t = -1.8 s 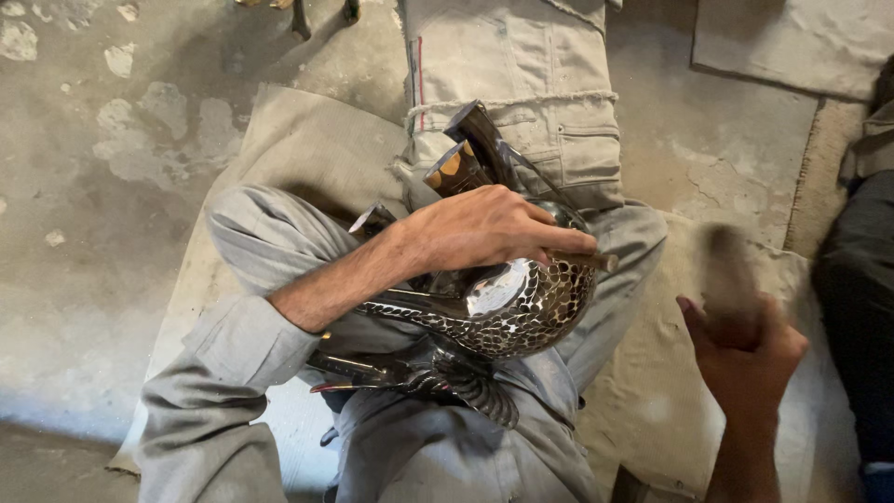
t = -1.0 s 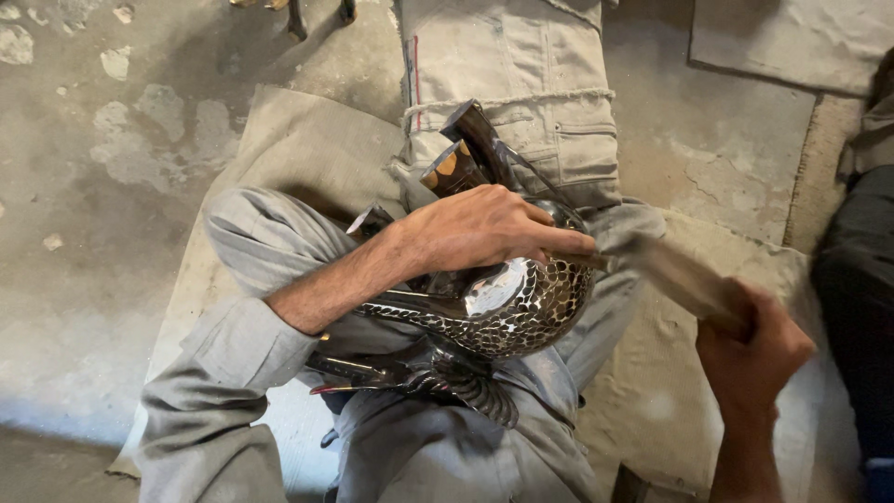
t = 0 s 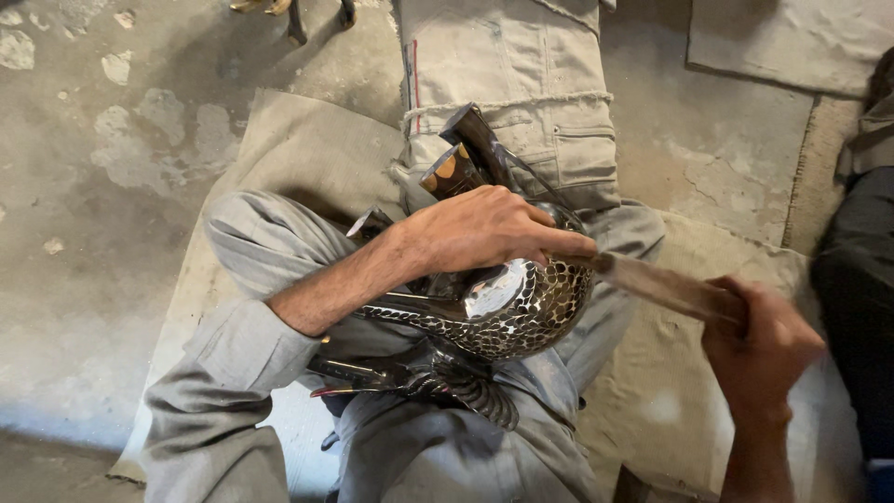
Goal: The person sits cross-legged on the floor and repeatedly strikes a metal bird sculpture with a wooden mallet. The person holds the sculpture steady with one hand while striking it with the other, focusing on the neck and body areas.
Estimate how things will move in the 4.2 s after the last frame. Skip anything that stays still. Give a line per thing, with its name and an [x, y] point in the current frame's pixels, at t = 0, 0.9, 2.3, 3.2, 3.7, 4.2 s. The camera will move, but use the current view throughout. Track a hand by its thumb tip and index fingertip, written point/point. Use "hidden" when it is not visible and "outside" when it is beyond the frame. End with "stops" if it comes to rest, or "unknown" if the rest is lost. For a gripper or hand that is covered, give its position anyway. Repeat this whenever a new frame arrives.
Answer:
wooden mallet stick: [670, 291] [743, 290] [772, 302] [681, 286] [692, 296] [734, 306]
left hand: [541, 250]/[605, 239] [545, 257]/[602, 239] [540, 255]/[591, 227] [545, 253]/[598, 230] [540, 251]/[592, 229] [540, 252]/[590, 227]
right hand: [711, 298]/[724, 291] [698, 299]/[724, 297] [682, 308]/[709, 305] [689, 317]/[712, 288] [686, 325]/[710, 295] [688, 319]/[707, 303]

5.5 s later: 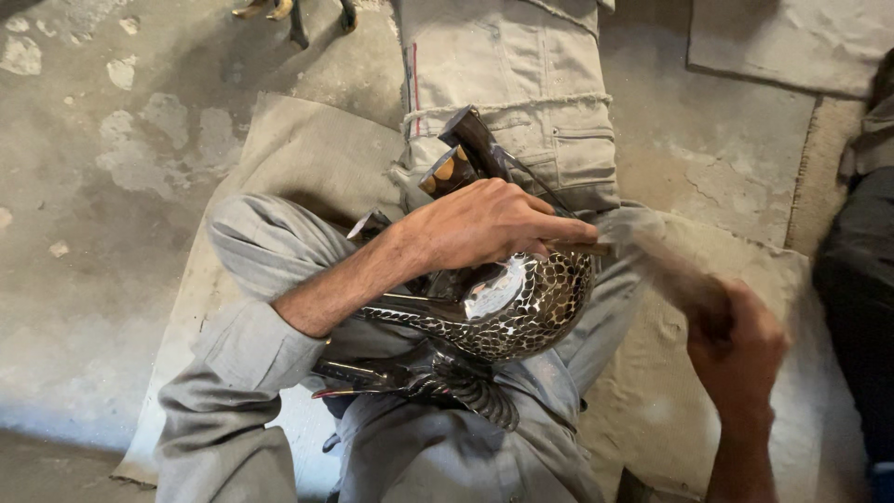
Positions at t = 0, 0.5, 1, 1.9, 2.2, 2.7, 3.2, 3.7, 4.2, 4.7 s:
wooden mallet stick: [676, 277] [707, 291] [801, 292] [675, 262] [669, 262] [802, 303] [682, 333] [681, 255] [701, 262] [736, 273]
small metal chisel: [580, 249] [585, 245] [585, 246] [585, 241] [585, 241] [582, 243] [556, 212] [576, 224] [578, 245] [581, 243]
left hand: [542, 249]/[602, 226] [541, 247]/[593, 224] [540, 247]/[594, 222] [539, 247]/[594, 220] [543, 248]/[598, 218] [538, 246]/[593, 220] [529, 238]/[565, 187] [546, 249]/[587, 200] [541, 253]/[590, 227] [540, 248]/[593, 225]
right hand: [694, 313]/[713, 290] [683, 310]/[707, 297] [703, 307]/[728, 287] [709, 298]/[719, 277] [714, 298]/[723, 294] [700, 312]/[724, 296] [607, 332]/[626, 320] [617, 325]/[644, 299] [638, 316]/[667, 302] [661, 305]/[694, 287]

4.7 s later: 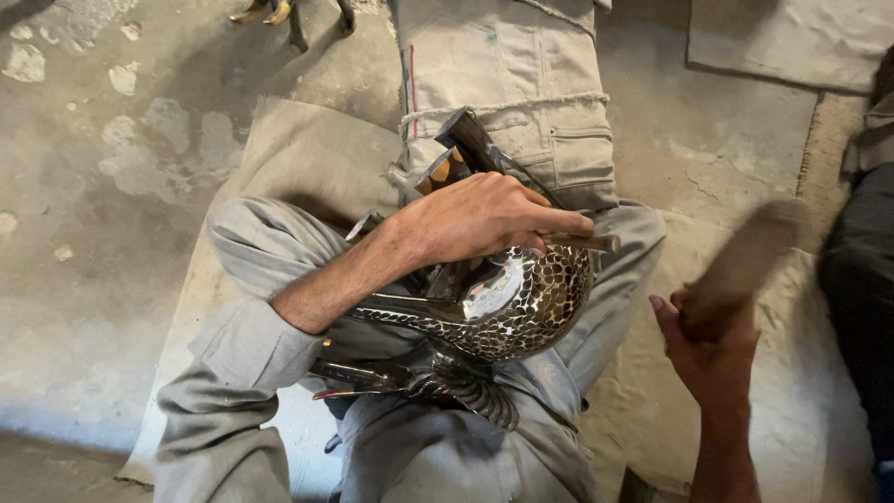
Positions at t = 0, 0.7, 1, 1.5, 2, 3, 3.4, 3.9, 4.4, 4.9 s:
wooden mallet stick: [738, 271] [663, 249] [685, 227] [732, 223] [709, 234] [691, 209] [680, 214] [670, 226] [677, 240] [763, 231]
small metal chisel: [581, 242] [570, 212] [564, 207] [563, 210] stops
left hand: [540, 248]/[592, 224] [544, 234]/[584, 187] [534, 234]/[565, 186] [532, 239]/[564, 185] [533, 238]/[562, 185] [535, 238]/[569, 192] [537, 237]/[571, 186] [531, 240]/[564, 192] stops
right hand: [662, 303]/[696, 285] [650, 304]/[691, 288] [643, 300]/[680, 273] [701, 288]/[755, 228] [689, 293]/[729, 230] [680, 272]/[736, 231] [724, 259]/[741, 213] [720, 259]/[731, 225] [717, 271]/[736, 237] [711, 274]/[741, 242]

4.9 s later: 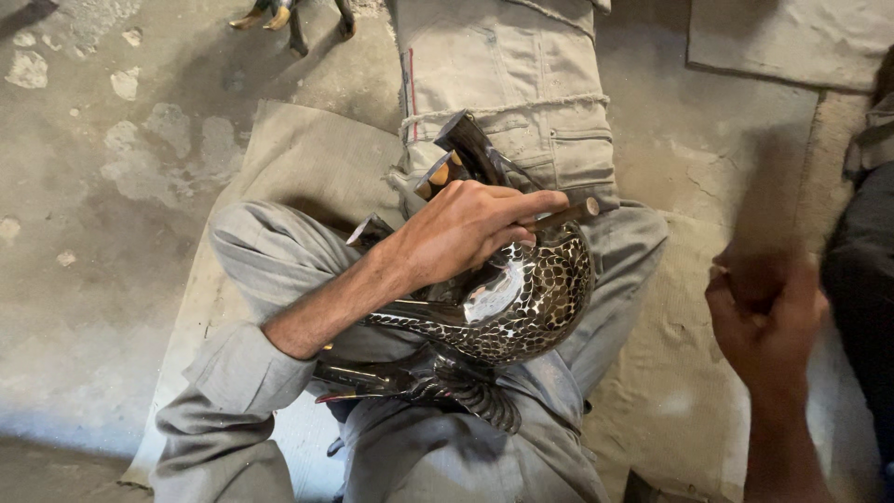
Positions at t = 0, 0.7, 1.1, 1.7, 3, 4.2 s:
wooden mallet stick: [765, 231] [683, 239] [722, 258] [682, 245] [688, 251] [659, 240]
right hand: [713, 274]/[743, 243] [732, 269]/[743, 234] [707, 276]/[738, 237] [722, 271]/[744, 242] [717, 274]/[738, 247] [716, 270]/[721, 235]

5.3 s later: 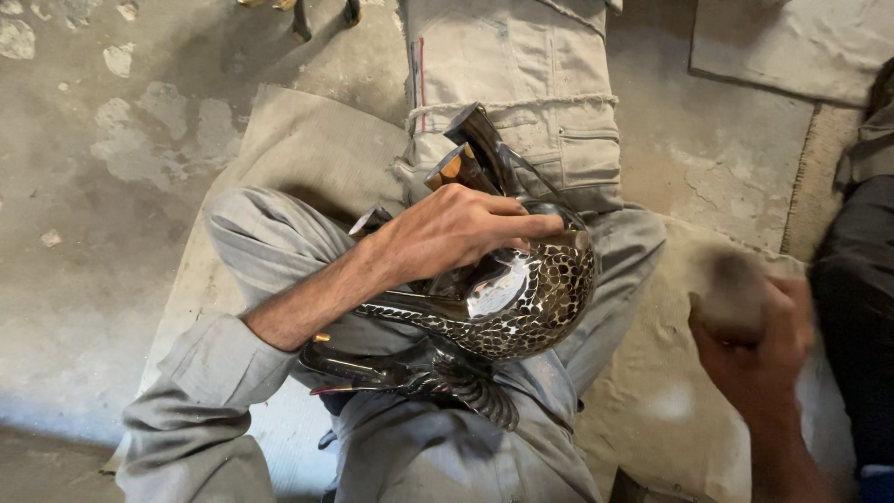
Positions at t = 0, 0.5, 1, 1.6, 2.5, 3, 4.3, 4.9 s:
wooden mallet stick: [732, 293] [710, 276] [704, 284] [762, 302] [752, 293] [796, 314] [679, 272] [715, 293]
small metal chisel: [556, 239] [559, 243] [558, 246] [563, 250] [569, 254] [573, 257] [574, 251] [566, 255]
left hand: [513, 247]/[557, 216] [496, 235]/[564, 219] [496, 237]/[561, 220] [495, 233]/[568, 226] [506, 233]/[583, 231] [499, 231]/[578, 235] [517, 231]/[584, 225] [522, 248]/[572, 235]
right hand: [691, 301]/[748, 274] [718, 305]/[756, 275] [725, 285]/[742, 270] [699, 288]/[718, 278] [693, 298]/[713, 301] [698, 303]/[725, 280] [665, 307]/[706, 277] [678, 304]/[736, 286]

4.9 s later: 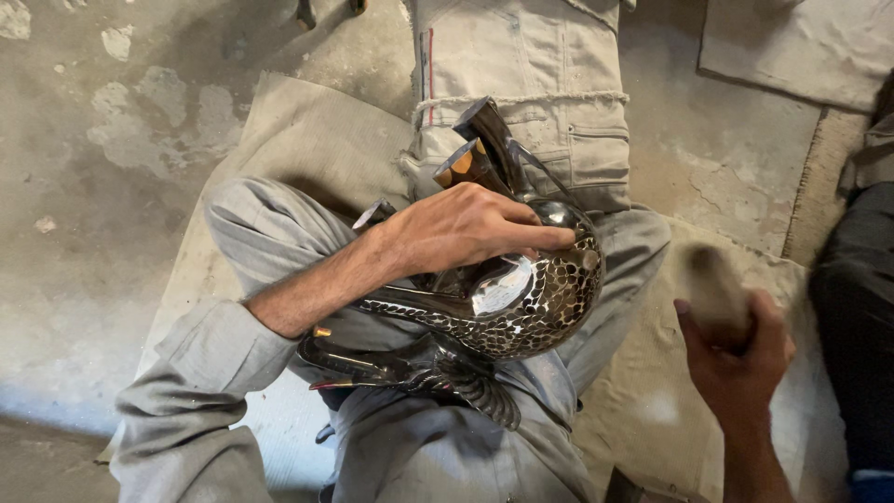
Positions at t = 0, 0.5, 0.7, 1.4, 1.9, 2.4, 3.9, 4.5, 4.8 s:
wooden mallet stick: [717, 296] [753, 314] [726, 303] [728, 293] [709, 282] [809, 315] [661, 258] [684, 267] [660, 266]
small metal chisel: [570, 254] [573, 255] [575, 254] [579, 254] [579, 253] [579, 253] [551, 234] stops
left hand: [525, 247]/[576, 234] [528, 244]/[585, 234] [523, 244]/[582, 233] [524, 236]/[587, 231] [526, 230]/[587, 234] [518, 232]/[584, 228] [521, 242]/[562, 209] [509, 225]/[570, 213] [502, 222]/[565, 214]
right hand: [679, 307]/[738, 289] [709, 299]/[746, 288] [719, 299]/[748, 279] [714, 302]/[749, 294] [709, 299]/[733, 286] [705, 305]/[738, 284] [660, 310]/[701, 266] [705, 299]/[740, 267] [722, 310]/[736, 272]

